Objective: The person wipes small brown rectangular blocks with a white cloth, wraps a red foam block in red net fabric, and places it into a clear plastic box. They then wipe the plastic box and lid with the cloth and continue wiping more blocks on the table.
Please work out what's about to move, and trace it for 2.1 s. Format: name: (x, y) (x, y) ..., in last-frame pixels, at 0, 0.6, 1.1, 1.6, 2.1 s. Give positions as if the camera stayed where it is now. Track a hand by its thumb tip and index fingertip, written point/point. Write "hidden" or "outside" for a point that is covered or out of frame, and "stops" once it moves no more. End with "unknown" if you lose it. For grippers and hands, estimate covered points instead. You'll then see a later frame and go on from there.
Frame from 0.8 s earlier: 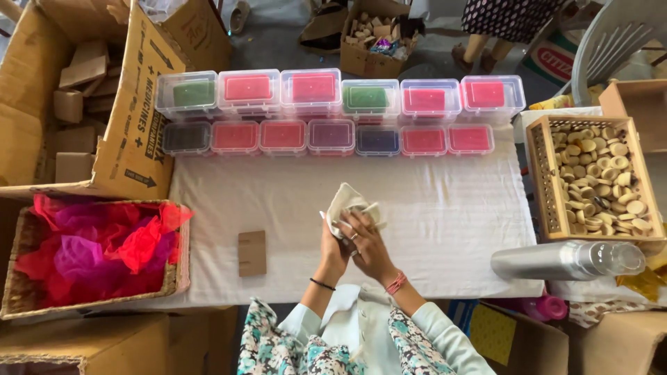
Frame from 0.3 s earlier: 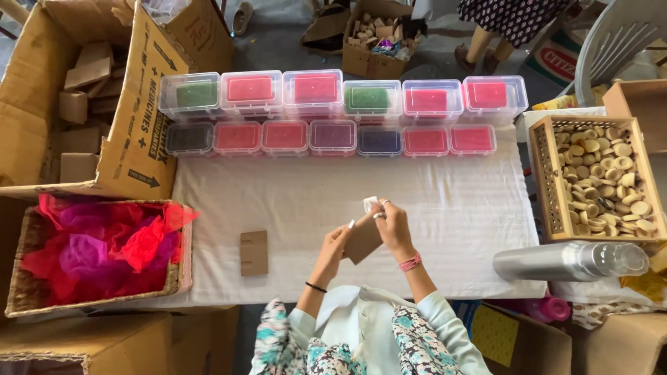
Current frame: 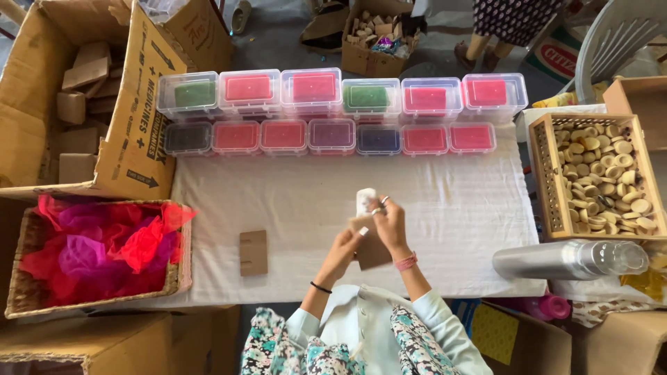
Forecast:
white cloth: (366, 201) (343, 211) (375, 233) (354, 207) (350, 198)
small brown rectangular block: (370, 244) (324, 213) (358, 238) (355, 238) (351, 231)
left hand: (359, 231)/(365, 231) (321, 214)/(329, 213) (354, 223)/(356, 216) (346, 220)/(362, 211) (340, 214)/(359, 214)
right hand: (373, 201)/(371, 199) (349, 238)/(341, 220) (374, 213)/(370, 200) (362, 216)/(359, 191) (354, 215)/(352, 194)

